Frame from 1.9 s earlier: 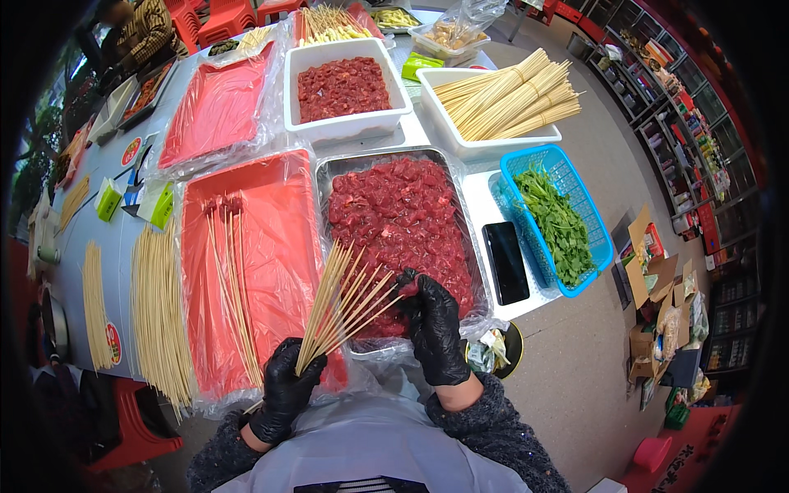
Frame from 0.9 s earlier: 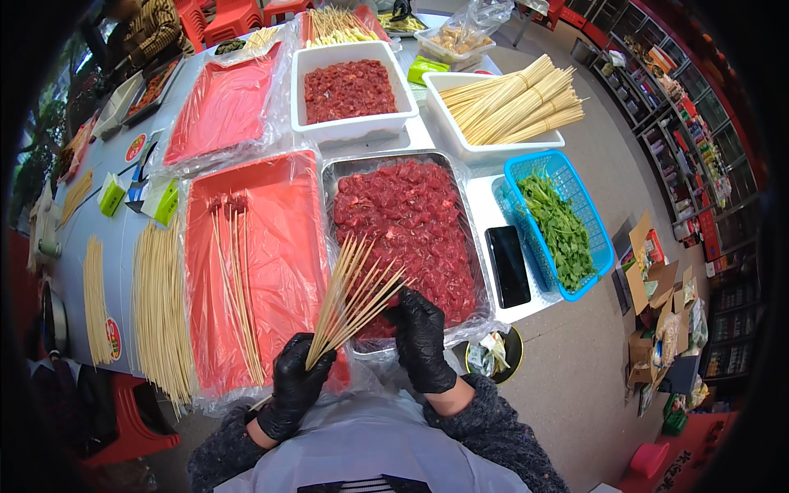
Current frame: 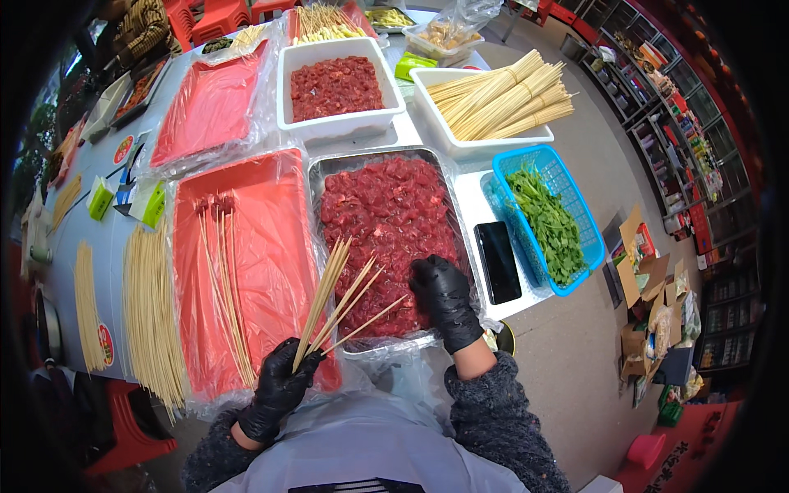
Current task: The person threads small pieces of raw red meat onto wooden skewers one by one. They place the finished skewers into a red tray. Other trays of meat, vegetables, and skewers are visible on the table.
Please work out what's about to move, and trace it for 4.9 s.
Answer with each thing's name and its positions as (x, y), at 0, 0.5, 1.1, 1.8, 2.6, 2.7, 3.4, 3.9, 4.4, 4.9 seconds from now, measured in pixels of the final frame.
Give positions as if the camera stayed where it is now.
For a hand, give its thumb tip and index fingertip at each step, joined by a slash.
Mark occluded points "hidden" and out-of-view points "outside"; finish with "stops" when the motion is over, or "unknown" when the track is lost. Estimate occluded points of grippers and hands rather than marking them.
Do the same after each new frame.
bunch of wooden skewers: (325, 318) (327, 316) (332, 315) (339, 315) (334, 312) (337, 313) (333, 315) (334, 311) (348, 310) (355, 307)
small piece of raw red meat: hidden hidden hidden hidden (422, 273) (426, 271) (417, 281) (411, 281) (409, 271) (406, 272)
left hand: (315, 358)/(317, 355) (311, 352)/(310, 343) (313, 351)/(311, 344) (327, 356)/(334, 347) (319, 353)/(326, 347) (321, 353)/(327, 346) (324, 359)/(324, 346) (320, 350)/(321, 342) (326, 350)/(328, 339) (329, 346)/(330, 333)
right hand: (416, 280)/(415, 266) (416, 280)/(404, 271) (408, 289)/(397, 283) (404, 287)/(398, 278) (430, 283)/(428, 265) (431, 279)/(432, 260) (424, 284)/(422, 268) (415, 286)/(417, 270) (416, 276)/(415, 261) (413, 276)/(411, 262)

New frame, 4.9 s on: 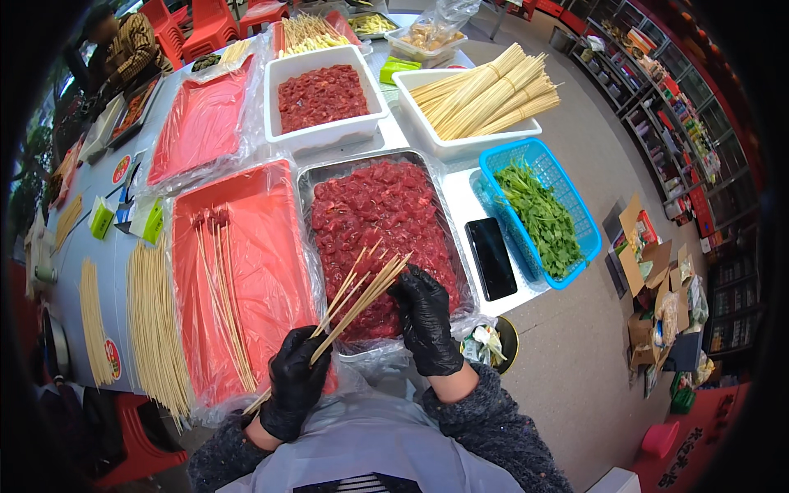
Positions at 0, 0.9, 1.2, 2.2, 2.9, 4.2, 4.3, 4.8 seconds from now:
bunch of wooden skewers: (348, 311) (349, 317) (337, 314) (331, 309) (339, 312) stops
small piece of raw red meat: (397, 274) (393, 269) (369, 240) hidden hidden hidden hidden hidden
left hand: (324, 349)/(325, 336) (334, 363)/(339, 356) (326, 357)/(329, 349) (318, 352)/(321, 343) stops
right hand: (404, 277)/(401, 263) (399, 284)/(398, 269) (421, 290)/(417, 270) (418, 275)/(414, 270) (414, 281)/(407, 276) (392, 313)/(385, 301) (392, 311)/(385, 299) (426, 280)/(419, 271)

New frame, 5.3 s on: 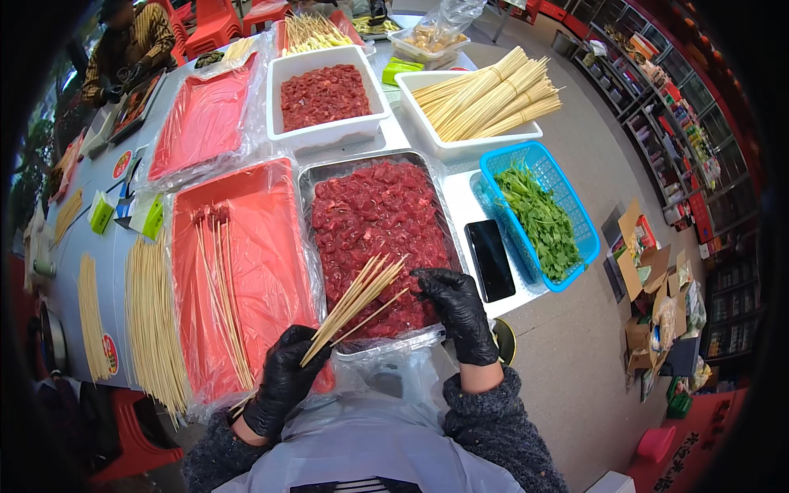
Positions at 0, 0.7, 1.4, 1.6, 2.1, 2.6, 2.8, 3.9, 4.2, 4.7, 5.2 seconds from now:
bunch of wooden skewers: (341, 313) (345, 314) (344, 302) (349, 302) (325, 299) (326, 295) (333, 302) (346, 307) (346, 304) (344, 301) (340, 299)
small piece of raw red meat: hidden hidden hidden hidden hidden hidden (411, 279) (398, 282) (388, 290) stops
left hand: (327, 354)/(327, 340) (330, 351)/(329, 343) (335, 351)/(338, 338) (331, 348)/(339, 332) (309, 340)/(315, 330) (311, 336)/(318, 325) (319, 342)/(323, 330) (325, 347)/(330, 337) (327, 343)/(330, 332) stops
right hand: (421, 281)/(415, 273) (409, 291)/(401, 283) (407, 283)/(404, 284) (403, 281)/(402, 277) (392, 302)/(385, 290) (397, 299)/(397, 287) (417, 287)/(418, 273) (405, 285)/(402, 272) (399, 291)/(392, 284) (399, 293)/(392, 284) (401, 294)/(395, 290)

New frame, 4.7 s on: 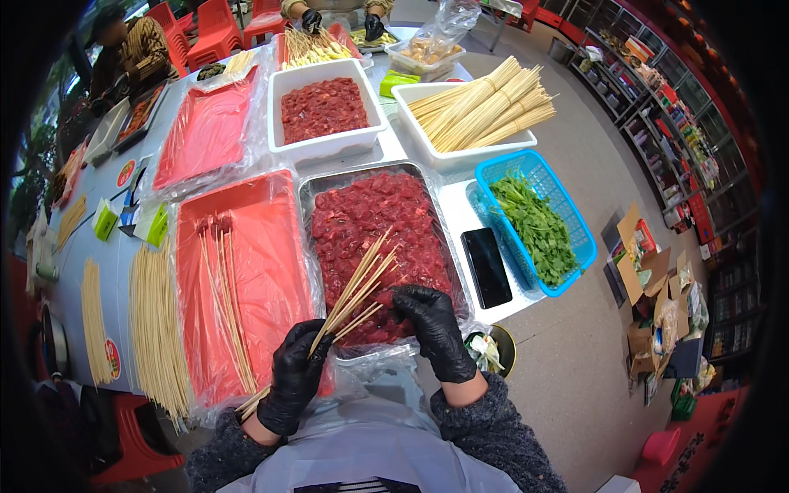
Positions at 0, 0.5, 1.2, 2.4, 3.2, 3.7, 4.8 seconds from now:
bunch of wooden skewers: (344, 307) (339, 306) (317, 305) (321, 308) (341, 318) (343, 316) (352, 308)
small piece of raw red meat: hidden hidden hidden hidden (418, 280) (411, 283) (402, 289)
left hand: (327, 342)/(329, 332) (327, 345)/(327, 334) (304, 345)/(309, 336) (310, 346)/(309, 331) (322, 355)/(320, 349) (327, 353)/(323, 346) (336, 343)/(333, 335)
right hand: (396, 299)/(390, 291) (399, 301)/(393, 297) (385, 320)/(378, 307) (389, 323)/(384, 309) (431, 275)/(433, 267) (425, 281)/(427, 273) (408, 289)/(411, 281)

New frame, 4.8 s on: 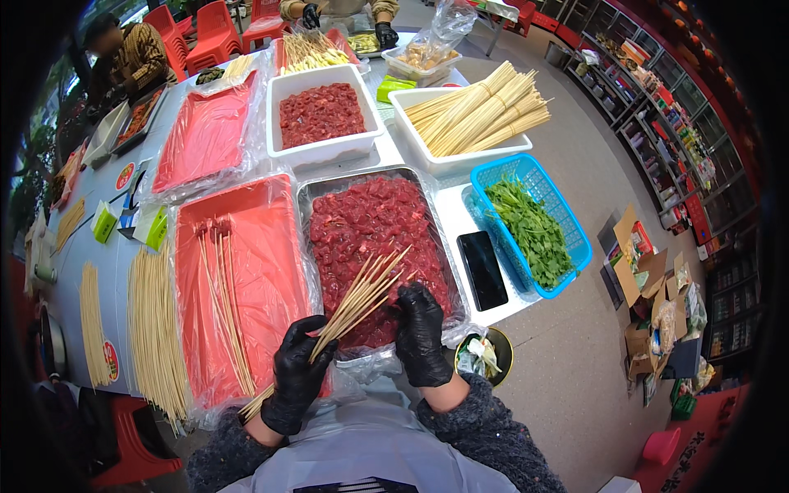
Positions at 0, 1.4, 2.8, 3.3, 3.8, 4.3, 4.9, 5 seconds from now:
bunch of wooden skewers: (348, 311) (222, 301) stops
bunch of wooden skewers: hidden hidden (223, 356) (312, 348) (314, 346) (311, 347) (324, 348) (324, 345)
left hand: (332, 346)/(329, 337) (173, 344)/(179, 341) (222, 369)/(239, 361) (281, 393)/(284, 372) (280, 384)/(281, 374) (282, 386)/(282, 375) (291, 388)/(295, 373) (294, 386)/(296, 373)
right hand: (403, 292)/(406, 284) (407, 289)/(397, 283) (380, 298)/(372, 280) (377, 295)/(375, 281) (393, 295)/(387, 281) (387, 298)/(383, 287) (396, 292)/(387, 285) (394, 295)/(388, 285)

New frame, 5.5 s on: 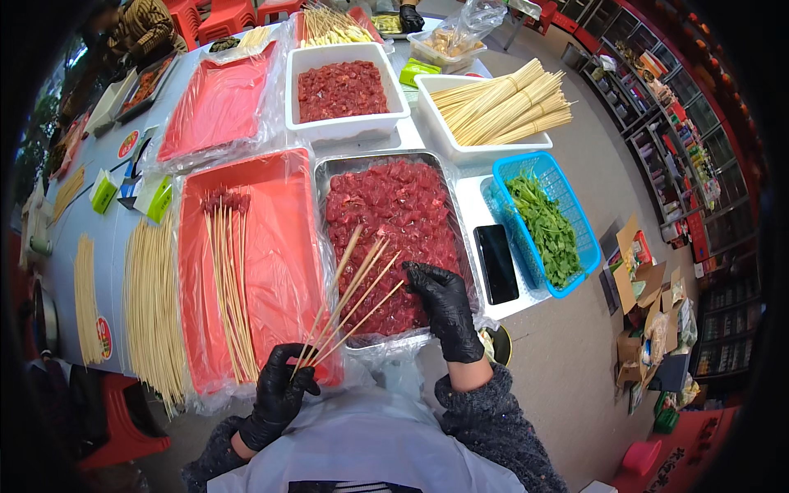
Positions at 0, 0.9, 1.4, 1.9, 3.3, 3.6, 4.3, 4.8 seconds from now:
bunch of wooden skewers: (338, 318) (318, 315) (323, 325) (321, 323) (326, 321) (327, 320) (329, 317) (341, 315)
small piece of raw red meat: hidden hidden (425, 280) (419, 279) (411, 276) (410, 274) (407, 270) hidden
left hand: (312, 370)/(309, 353) (299, 357)/(297, 353) (298, 361)/(293, 353) (299, 360)/(297, 353) (302, 359)/(298, 353) (303, 359)/(298, 352) (304, 355)/(301, 349) (320, 362)/(321, 351)
right hand: (411, 275)/(405, 265) (367, 301)/(369, 291) (432, 276)/(437, 264) (428, 278)/(432, 265) (420, 274)/(421, 261) (418, 270)/(418, 261) (415, 269)/(409, 265) (412, 271)/(406, 269)

